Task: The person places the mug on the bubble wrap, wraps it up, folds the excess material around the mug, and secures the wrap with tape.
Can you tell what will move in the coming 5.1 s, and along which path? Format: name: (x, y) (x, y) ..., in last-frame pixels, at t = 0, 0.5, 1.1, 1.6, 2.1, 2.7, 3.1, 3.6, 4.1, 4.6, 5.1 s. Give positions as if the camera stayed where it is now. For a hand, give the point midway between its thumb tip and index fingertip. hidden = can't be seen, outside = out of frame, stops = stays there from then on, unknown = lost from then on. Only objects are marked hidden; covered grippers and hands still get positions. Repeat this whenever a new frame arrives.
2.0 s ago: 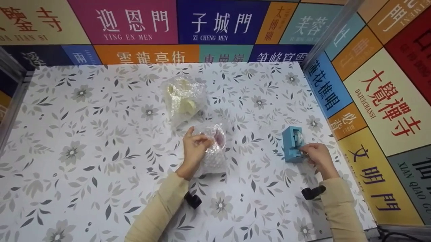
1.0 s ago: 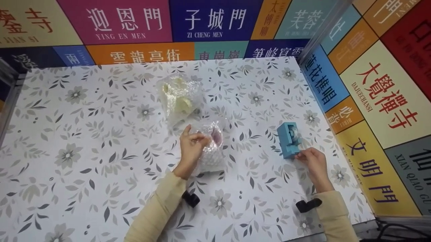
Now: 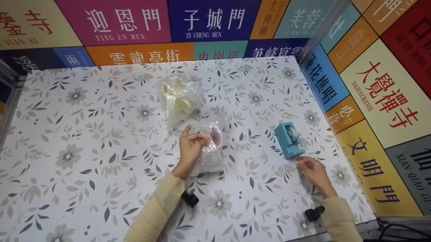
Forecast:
strip of clear tape: (297, 155) (299, 156) (292, 157) (250, 137) (215, 134) (210, 134) (211, 135) hidden hidden hidden hidden
right hand: (303, 160) (303, 158) (298, 160) (257, 142) (225, 138) (220, 137) (220, 137) (220, 136) (220, 129) (219, 126) (216, 126)

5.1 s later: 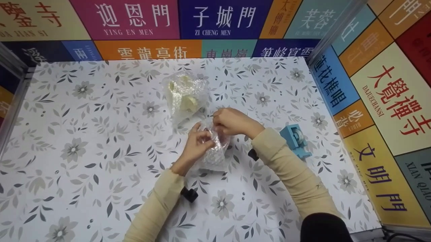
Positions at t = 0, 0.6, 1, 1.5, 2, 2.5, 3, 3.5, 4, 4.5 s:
left hand: (217, 139) (217, 141) (218, 140) (217, 140) (217, 141) (218, 141) (219, 141) (219, 139) (218, 136) (199, 128)
right hand: (222, 125) (221, 126) (221, 124) (229, 122) (225, 135) (223, 130) (223, 132) (223, 131) (226, 131) (238, 131)

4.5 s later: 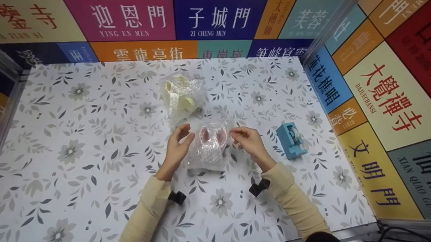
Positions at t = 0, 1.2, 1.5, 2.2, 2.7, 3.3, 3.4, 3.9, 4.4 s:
left hand: (197, 128) (202, 133) (202, 133) (210, 132) (218, 134) (216, 137) stops

